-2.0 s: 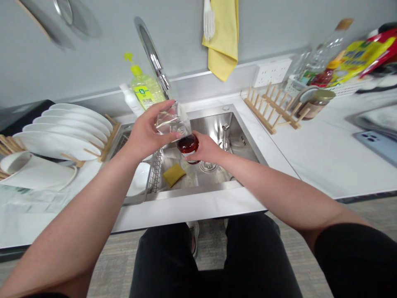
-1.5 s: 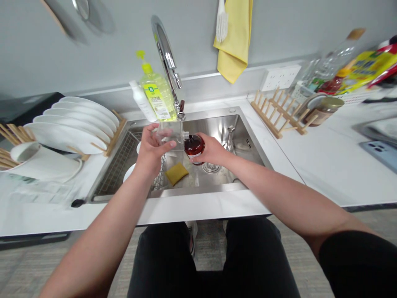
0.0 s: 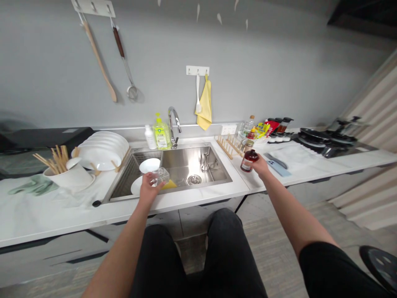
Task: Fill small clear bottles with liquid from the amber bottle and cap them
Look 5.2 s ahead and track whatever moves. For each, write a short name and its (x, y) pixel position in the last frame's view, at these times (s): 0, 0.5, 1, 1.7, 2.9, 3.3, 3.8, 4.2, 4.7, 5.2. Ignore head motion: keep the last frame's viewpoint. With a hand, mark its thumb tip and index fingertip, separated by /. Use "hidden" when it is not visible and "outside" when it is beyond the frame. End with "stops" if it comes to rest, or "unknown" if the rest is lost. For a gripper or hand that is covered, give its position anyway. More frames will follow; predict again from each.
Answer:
small clear bottle: (159, 177) (159, 178) (179, 182) (182, 183) (185, 198) (188, 209) (189, 220) (190, 216) (192, 217) (193, 211)
white pump cap: hidden hidden hidden (70, 212) (159, 202) (177, 213) (181, 224) (183, 217) (189, 213) (186, 210)
left hand: (165, 182)/(152, 175) (165, 182)/(154, 175) (179, 190)/(173, 177) (83, 203)/(76, 207) (158, 202)/(156, 199) (177, 213)/(179, 208) (184, 228)/(187, 204) (185, 223)/(182, 191) (174, 214)/(171, 187) (185, 217)/(177, 189)

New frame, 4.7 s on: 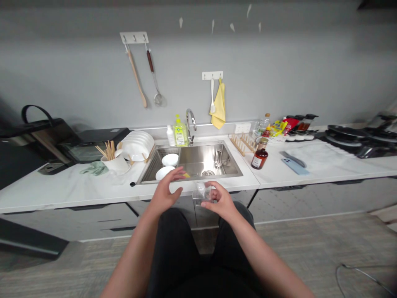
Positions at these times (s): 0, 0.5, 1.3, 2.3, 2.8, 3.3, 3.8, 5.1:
amber bottle: (259, 158) (259, 158) (259, 158) (259, 158) (259, 158) (258, 158) (258, 158) (213, 221)
small clear bottle: (203, 194) (204, 189) (190, 196) (107, 183) (111, 183) stops
white pump cap: (200, 188) (198, 184) (186, 192) (103, 182) (104, 180) hidden hidden hidden
black screw cap: (132, 184) (132, 184) (132, 184) (132, 184) (132, 184) (133, 183) (134, 184) (207, 214)
left hand: (190, 188)/(188, 168) (197, 190)/(192, 170) (190, 204)/(187, 189) (117, 185)/(100, 186) (130, 184)/(123, 178) (137, 184)/(130, 176) (138, 182)/(135, 180) (210, 213)/(210, 212)
right hand: (198, 204)/(203, 187) (197, 202)/(204, 184) (192, 208)/(194, 184) (206, 189)/(207, 185) (225, 180)/(227, 178) (252, 161)/(272, 155) (250, 160)/(261, 158) (205, 237)/(206, 210)

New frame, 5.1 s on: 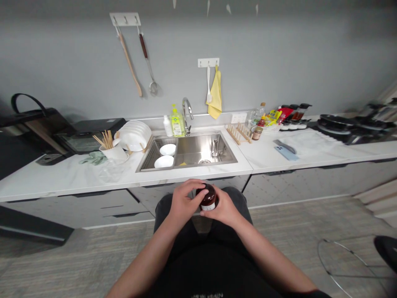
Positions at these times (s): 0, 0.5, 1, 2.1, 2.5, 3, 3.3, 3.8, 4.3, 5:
amber bottle: (208, 199) (205, 203) (206, 208) (207, 218) (207, 217) (205, 215) (205, 215) (205, 212) (205, 213) (175, 190)
black screw cap: (203, 191) (199, 195) (200, 200) (200, 211) (201, 210) (200, 208) (199, 207) (199, 205) (200, 206) (170, 181)
left hand: (206, 190)/(206, 189) (201, 194)/(201, 192) (200, 199)/(205, 194) (206, 209)/(204, 203) (207, 211)/(205, 195) (203, 207)/(200, 194) (205, 208)/(201, 199) (204, 207)/(199, 194) (204, 209)/(202, 196) (178, 192)/(168, 178)
right hand: (201, 212)/(202, 190) (199, 216)/(199, 194) (200, 222)/(201, 201) (200, 231)/(201, 209) (200, 232)/(200, 208) (199, 231)/(200, 205) (200, 230)/(199, 206) (198, 227)/(199, 204) (199, 228)/(200, 204) (201, 199)/(202, 181)

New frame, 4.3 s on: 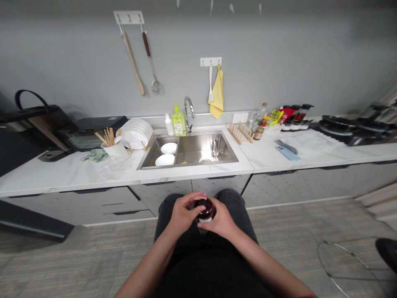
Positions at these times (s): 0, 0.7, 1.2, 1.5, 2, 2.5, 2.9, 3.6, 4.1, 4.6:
amber bottle: (205, 211) (176, 188) (121, 169) (124, 167) (124, 165) (124, 165) (124, 165) (131, 168) (202, 159) (215, 160)
black screw cap: (201, 204) (171, 179) (113, 164) (116, 162) (117, 159) (117, 159) (117, 159) (126, 162) (201, 154) (215, 154)
left hand: (205, 206)/(202, 193) (179, 189)/(169, 175) (128, 167)/(110, 165) (129, 165)/(112, 162) (154, 162)/(153, 170) (163, 160)/(158, 169) (143, 159)/(145, 161) (136, 165)/(125, 159) (205, 166)/(206, 153) (179, 163)/(178, 162)
right hand: (199, 225)/(200, 202) (201, 197)/(203, 179) (225, 159)/(227, 160) (224, 160)/(227, 163) (225, 156)/(230, 162) (226, 157)/(232, 163) (225, 158)/(232, 164) (225, 159)/(230, 165) (211, 172)/(212, 156) (211, 168)/(216, 156)

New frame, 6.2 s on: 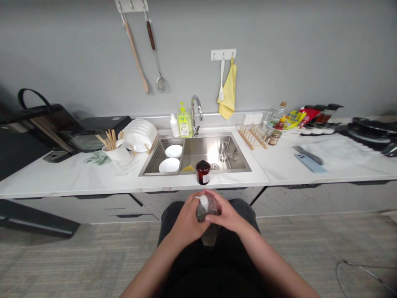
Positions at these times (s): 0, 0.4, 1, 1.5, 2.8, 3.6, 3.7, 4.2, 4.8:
small clear bottle: (207, 209) (216, 219) (214, 224) (217, 224) (220, 219) (227, 203) (230, 200) (238, 190) (230, 173)
white pump cap: (203, 200) (212, 209) (208, 214) (211, 216) (203, 202) (124, 181) (127, 178) (133, 174) (136, 172)
left hand: (209, 219)/(208, 195) (214, 217)/(216, 195) (212, 218)/(207, 201) (223, 226)/(215, 194) (205, 207)/(199, 186) (130, 178)/(128, 179) (131, 175)/(128, 177) (136, 171)/(130, 172) (169, 175)/(162, 170)
right hand: (206, 220)/(204, 191) (215, 237)/(210, 202) (208, 241)/(210, 210) (210, 239)/(211, 209) (213, 232)/(215, 206) (225, 212)/(226, 194) (228, 209)/(230, 192) (236, 194)/(239, 183) (228, 179)/(230, 167)

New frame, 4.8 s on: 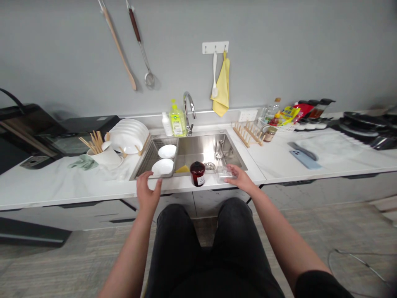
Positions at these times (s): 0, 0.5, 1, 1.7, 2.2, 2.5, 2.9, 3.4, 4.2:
amber bottle: (198, 174) (196, 175) (204, 215) (207, 226) (207, 229) (207, 229) (205, 231) (204, 228) (208, 217)
black screw cap: (197, 166) (195, 169) (200, 207) (202, 226) (203, 233) (202, 229) (200, 232) (198, 225) (112, 193)
left hand: (160, 178)/(153, 173) (204, 180)/(193, 166) (204, 217)/(200, 191) (211, 224)/(207, 207) (211, 228)/(215, 210) (212, 228)/(215, 217) (210, 231)/(212, 215) (208, 220)/(205, 217) (121, 191)/(115, 191)
right hand: (224, 180)/(226, 166) (237, 180)/(240, 171) (194, 231)/(196, 200) (197, 243)/(200, 215) (198, 245)/(200, 218) (197, 245)/(200, 216) (195, 250)/(196, 218) (196, 245)/(198, 218) (201, 232)/(204, 208)

